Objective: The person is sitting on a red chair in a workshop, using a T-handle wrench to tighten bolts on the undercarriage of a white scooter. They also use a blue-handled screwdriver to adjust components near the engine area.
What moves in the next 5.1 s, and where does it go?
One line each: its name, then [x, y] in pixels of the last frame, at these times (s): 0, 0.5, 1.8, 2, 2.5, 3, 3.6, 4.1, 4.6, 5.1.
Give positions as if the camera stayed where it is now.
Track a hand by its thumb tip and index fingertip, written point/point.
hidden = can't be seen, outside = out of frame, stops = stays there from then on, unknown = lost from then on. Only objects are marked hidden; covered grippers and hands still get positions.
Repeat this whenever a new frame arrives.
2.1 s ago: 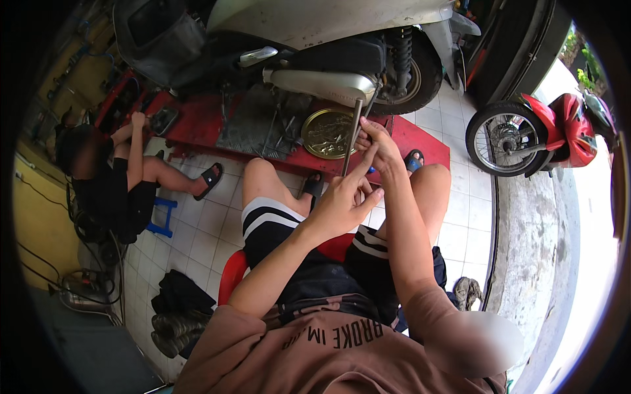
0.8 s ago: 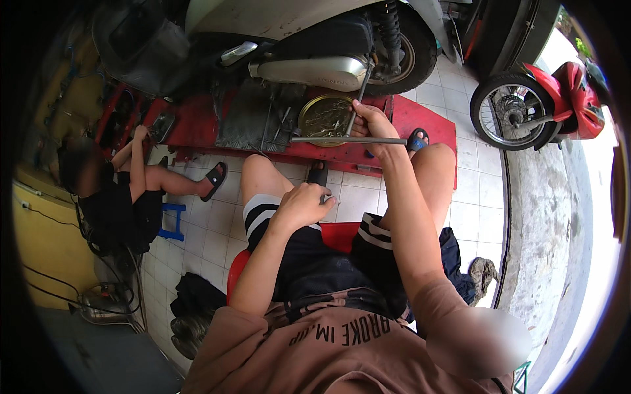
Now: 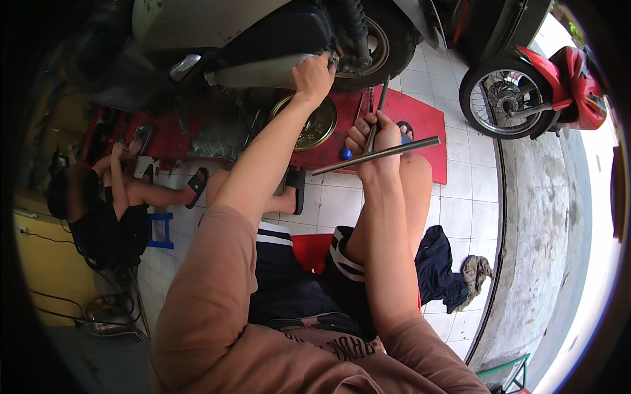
metal T-handle wrench: [374, 128] [368, 127] [286, 128] [284, 128] [264, 127] [255, 118] [240, 130] stops
small metal bolt: [330, 61] [308, 122] hidden hidden hidden hidden hidden hidden hidden hidden
left hand: [334, 65]/[328, 58] [310, 122]/[302, 113] [292, 177]/[281, 175] [290, 174]/[283, 170] [264, 164]/[254, 156] [259, 147]/[262, 149] [237, 151]/[265, 147] [259, 173]/[236, 139] [225, 169]/[197, 141] [238, 159]/[206, 135]
right hand: [377, 109]/[373, 119] [369, 108]/[367, 119] [295, 107]/[300, 125] [287, 104]/[294, 122] [269, 99]/[269, 115] [252, 102]/[254, 112] [246, 135]/[251, 140] [247, 136]/[244, 137] [242, 136]/[238, 137] [246, 125]/[240, 125]

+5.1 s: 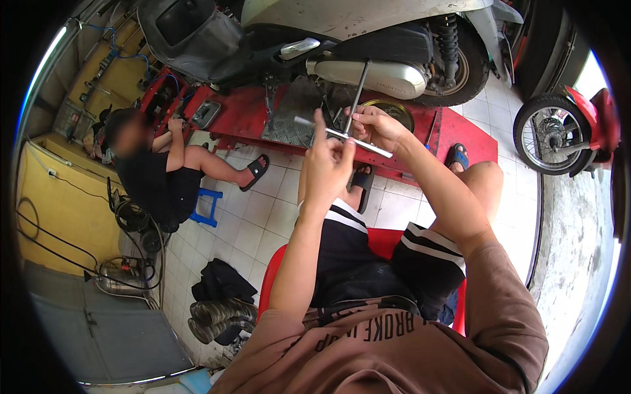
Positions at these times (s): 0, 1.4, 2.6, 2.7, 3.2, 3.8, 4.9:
metal T-handle wrench: [352, 114] [354, 106] [355, 100] [354, 105] [355, 103] [352, 112] [356, 110]
left hand: [350, 140]/[319, 113] [375, 157]/[362, 130] [363, 147]/[356, 119] [338, 143]/[327, 119] [371, 148]/[352, 122] [362, 169]/[343, 139] [376, 172]/[352, 147]
right hand: [353, 114]/[345, 113] [358, 99]/[349, 102] [356, 101]/[350, 104] [356, 99]/[351, 103] [351, 108]/[345, 116] [351, 104]/[347, 111] [354, 103]/[349, 108]

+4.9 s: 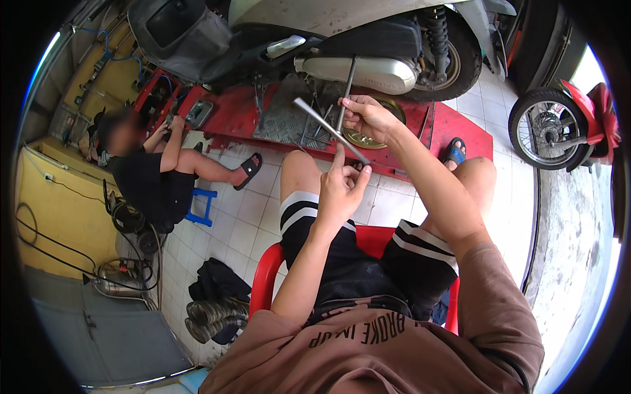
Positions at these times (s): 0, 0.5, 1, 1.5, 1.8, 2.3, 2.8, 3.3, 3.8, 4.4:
metal T-handle wrench: [344, 106] [348, 105] [347, 108] [348, 107] [346, 107] [364, 111] [393, 124] [404, 120] [394, 128] [397, 144]
small metal bolt: hidden hidden hidden hidden hidden hidden [351, 60] [352, 58] [369, 122] hidden
left hand: [364, 169]/[341, 143] [363, 163]/[349, 135] [353, 158]/[331, 126] [353, 165]/[335, 146] [352, 158]/[329, 134] [289, 125]/[300, 123] [355, 64]/[346, 56] [351, 58]/[350, 57] [371, 120]/[371, 123] [402, 152]/[415, 155]
right hand: [343, 99]/[338, 104] [347, 95]/[343, 102] [347, 98]/[343, 104] [348, 97]/[344, 103] [347, 98]/[344, 104] [360, 105]/[360, 113] [392, 134]/[401, 142] [401, 129]/[409, 136] [397, 140]/[407, 147] [384, 130]/[391, 136]

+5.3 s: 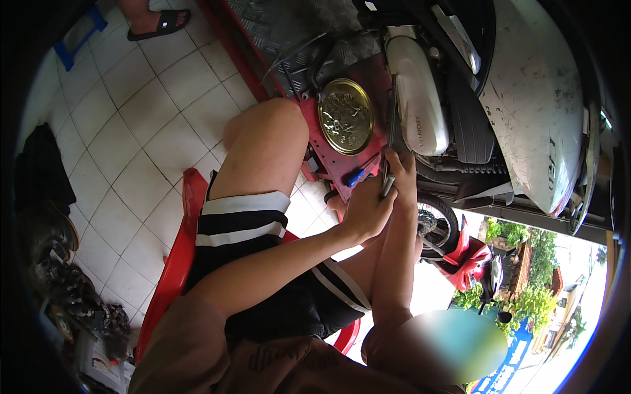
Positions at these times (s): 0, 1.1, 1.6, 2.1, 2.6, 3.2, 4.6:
metal T-handle wrench: [390, 148] [406, 104] [408, 73] [393, 86] [396, 74] [417, 96] [426, 103]
left hand: [393, 188]/[389, 194] [406, 135]/[382, 117] [406, 46]/[406, 88] [359, 69]/[374, 80] [359, 107]/[344, 102] [405, 121]/[394, 85] [409, 167]/[403, 113]
right hand: [387, 149]/[381, 161] [415, 95]/[402, 94] [415, 88]/[401, 84] [396, 97]/[371, 81] [396, 69]/[383, 73] [412, 84]/[399, 82] [412, 85]/[407, 89]

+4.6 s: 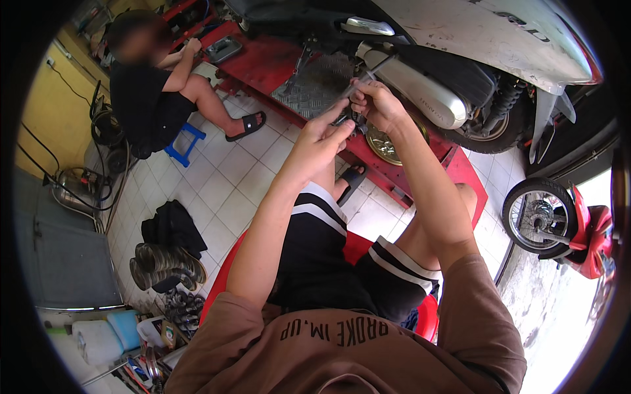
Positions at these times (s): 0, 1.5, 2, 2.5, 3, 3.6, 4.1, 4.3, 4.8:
left hand: [352, 125]/[343, 100] [348, 125]/[335, 102] [370, 149]/[369, 120] [359, 130]/[346, 96] [351, 125]/[332, 90] [358, 141]/[345, 118] [350, 109]/[347, 111] [346, 103]/[361, 117] [373, 132]/[367, 107]
right hand: [356, 81]/[354, 86] [362, 78]/[362, 85] [365, 75]/[367, 83] [367, 73]/[363, 79] [364, 77]/[359, 79] [367, 77]/[363, 79] [356, 84]/[353, 91] stops

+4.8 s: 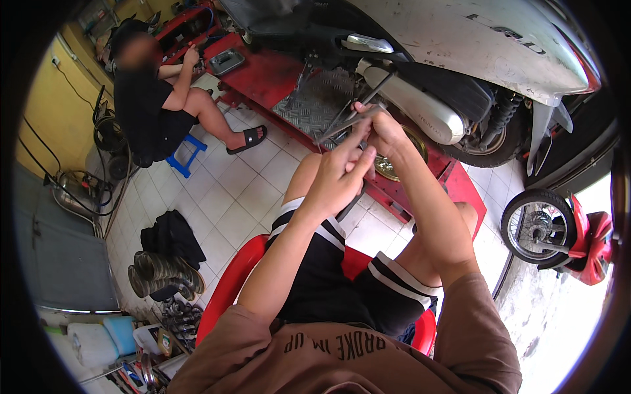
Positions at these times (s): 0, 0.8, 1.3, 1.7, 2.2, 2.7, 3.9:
metal T-handle wrench: [357, 112] [390, 124] [427, 155] [456, 170] [435, 165] [390, 118] [331, 90]
small metal bolt: hidden hidden [385, 77] [389, 71] [404, 157] hidden hidden
left hand: [372, 150]/[368, 125] [337, 180]/[331, 199] [389, 81]/[387, 71] [394, 69]/[387, 66] [402, 173]/[403, 158] [410, 162]/[415, 158] [322, 96]/[332, 102]
right hand: [356, 102]/[355, 110] [388, 111]/[388, 118] [425, 165]/[438, 182] [451, 175]/[459, 190] [431, 172]/[440, 184] [382, 110]/[388, 125] [342, 84]/[333, 92]

